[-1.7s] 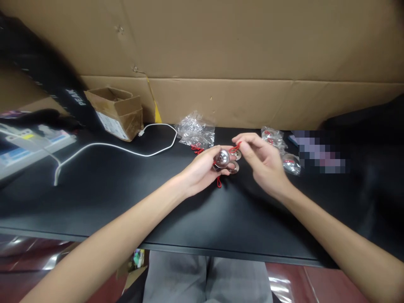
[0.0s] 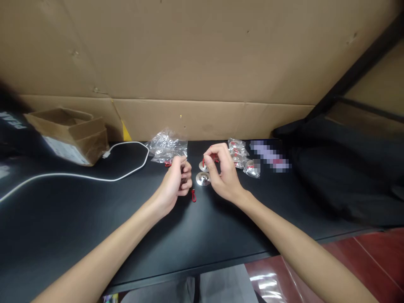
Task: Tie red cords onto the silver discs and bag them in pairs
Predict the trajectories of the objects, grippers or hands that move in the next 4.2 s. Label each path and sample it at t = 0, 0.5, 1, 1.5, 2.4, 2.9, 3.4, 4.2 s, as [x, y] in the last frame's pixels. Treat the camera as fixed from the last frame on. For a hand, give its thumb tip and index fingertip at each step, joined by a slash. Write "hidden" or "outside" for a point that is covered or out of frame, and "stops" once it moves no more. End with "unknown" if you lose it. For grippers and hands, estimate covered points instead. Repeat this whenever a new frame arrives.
silver disc: [189, 176] [190, 173] [192, 180] [201, 177] [203, 166] stops
silver disc: hidden hidden [189, 182] [198, 179] [194, 177] [192, 176] [202, 181] [208, 180]
red cord loop: [215, 160] [217, 165] [219, 168] [220, 167] hidden hidden hidden [222, 169]
red cord loop: [205, 162] [213, 168] [219, 171] hidden hidden hidden hidden [225, 175]
left hand: [189, 157]/[185, 170] [195, 164]/[193, 163] [194, 177]/[196, 170] [206, 174]/[205, 169] [204, 176]/[201, 149] [196, 172]/[199, 170] [208, 184]/[205, 177] [208, 183]/[209, 176]
right hand: [208, 157]/[206, 160] [212, 164]/[212, 167] [221, 174]/[217, 175] [223, 171]/[222, 169] [204, 161]/[206, 155] [213, 164]/[207, 163] [207, 167]/[203, 162] [236, 145]/[236, 143]

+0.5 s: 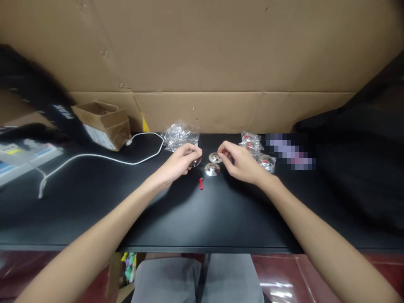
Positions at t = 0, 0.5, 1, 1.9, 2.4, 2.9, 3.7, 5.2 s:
silver disc: [196, 160] [198, 168] [207, 166] [209, 155] [212, 159] [213, 156] stops
silver disc: hidden [196, 170] [205, 168] [201, 166] [199, 165] [209, 171] [214, 170] [214, 172]
small clear plastic bag: hidden hidden hidden hidden hidden hidden [245, 146] [213, 153]
red cord loop: [220, 158] [227, 163] hidden hidden hidden hidden [233, 168] [233, 168]
left hand: [203, 154]/[201, 153] [202, 167]/[204, 161] [213, 165]/[214, 160] [212, 167]/[209, 140] [204, 163]/[207, 161] [215, 175]/[213, 169] [215, 173]/[217, 167] [210, 154]/[209, 149]
right hand: [220, 155]/[220, 158] [230, 167]/[226, 167] [232, 164]/[231, 162] [212, 152]/[215, 147] [223, 157]/[217, 156] [216, 159]/[212, 154] [249, 139]/[249, 137] [223, 146]/[224, 141]

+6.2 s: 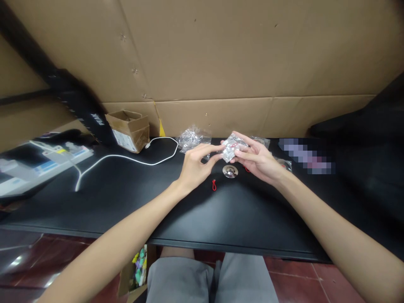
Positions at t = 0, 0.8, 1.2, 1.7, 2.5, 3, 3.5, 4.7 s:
small clear plastic bag: [232, 148] [231, 151] [225, 149] [244, 157] hidden hidden hidden hidden
silver disc: [232, 150] [232, 153] [232, 155] [239, 158] [222, 166] [213, 158] [218, 159] [225, 149]
silver disc: hidden hidden hidden hidden [217, 170] [212, 162] [215, 162] [217, 160]
red cord loop: hidden hidden hidden [229, 162] hidden hidden hidden [224, 148]
left hand: [224, 155]/[229, 149] [222, 154]/[225, 154] [213, 144]/[212, 143] [226, 159]/[235, 161] [224, 163]/[226, 157] [214, 155]/[213, 149] [220, 154]/[218, 151] [223, 161]/[221, 152]
right hand: [236, 153]/[231, 132] [236, 144]/[224, 147] [231, 149]/[228, 153] [244, 144]/[241, 133] [219, 121]/[218, 120] [223, 159]/[219, 153] [214, 170]/[211, 153] [231, 144]/[226, 149]

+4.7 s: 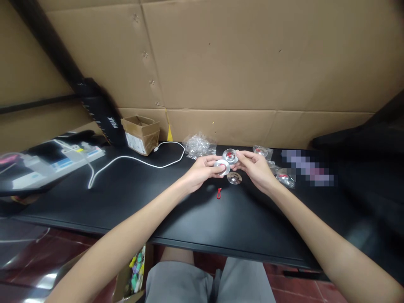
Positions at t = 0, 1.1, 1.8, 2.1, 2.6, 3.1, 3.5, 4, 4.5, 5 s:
silver disc: [230, 157] [228, 161] [223, 154] [223, 155] [223, 158] [224, 159] [228, 162] [230, 164] [234, 164] [235, 164]
silver disc: [222, 167] [220, 172] [217, 167] [217, 170] [218, 170] [217, 169] [219, 172] [219, 171] [216, 169] [234, 178]
red cord loop: [230, 156] [226, 161] [221, 166] [219, 166] [225, 162] [256, 156] hidden hidden hidden hidden
left hand: [228, 167]/[226, 159] [229, 163]/[226, 167] [224, 155]/[222, 160] [224, 156]/[221, 162] [225, 158]/[221, 164] [222, 161]/[221, 164] [225, 163]/[223, 165] [227, 164]/[225, 165] [227, 168]/[227, 166] [235, 175]/[237, 172]
right hand: [236, 152]/[231, 156] [231, 162]/[228, 162] [223, 169]/[216, 165] [221, 169]/[216, 171] [226, 162]/[225, 163] [255, 156]/[254, 156] [249, 155]/[247, 155] [239, 155]/[231, 160] [241, 159]/[236, 158] [246, 158]/[239, 161]

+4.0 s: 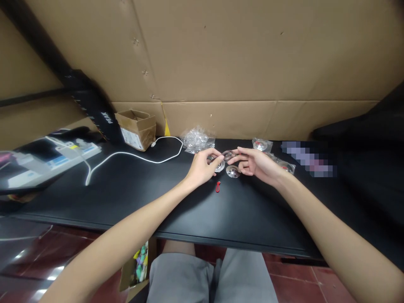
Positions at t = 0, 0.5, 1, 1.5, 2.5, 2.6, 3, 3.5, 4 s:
silver disc: [218, 165] [215, 162] [233, 171] stops
left hand: [226, 158]/[224, 159] [226, 161]/[226, 160] [234, 168]/[236, 165] [236, 183]/[245, 170] [224, 170]/[238, 163] [224, 170]/[239, 162] [218, 168]/[231, 160] [226, 169]/[231, 146] [221, 166]/[225, 148]
right hand: [238, 148]/[230, 153] [240, 152]/[235, 151] [245, 150]/[239, 154] [248, 154]/[240, 142] [249, 160]/[234, 151] [248, 161]/[234, 152] [246, 161]/[234, 154] [256, 156]/[243, 155] [246, 156]/[247, 158]

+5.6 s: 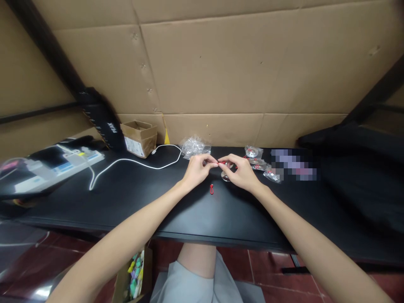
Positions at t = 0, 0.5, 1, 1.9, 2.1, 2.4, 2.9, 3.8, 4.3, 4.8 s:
red cord loop: [220, 163] [219, 162] [221, 161] [232, 159] [234, 162] stops
left hand: [216, 163]/[219, 165] [216, 163]/[217, 165] [216, 163]/[217, 164] [226, 167]/[228, 163] [224, 167]/[228, 162] [203, 177]/[209, 176] [195, 197]/[199, 181] [185, 176]/[191, 176] [230, 165]/[231, 161] [229, 167]/[229, 164]
right hand: [220, 164]/[218, 163] [220, 163]/[218, 163] [222, 163]/[220, 164] [232, 160]/[229, 158] [234, 164]/[230, 163] [236, 165]/[233, 161] [238, 197]/[235, 181] [263, 189]/[254, 177] [238, 158]/[234, 158] [233, 161]/[233, 163]

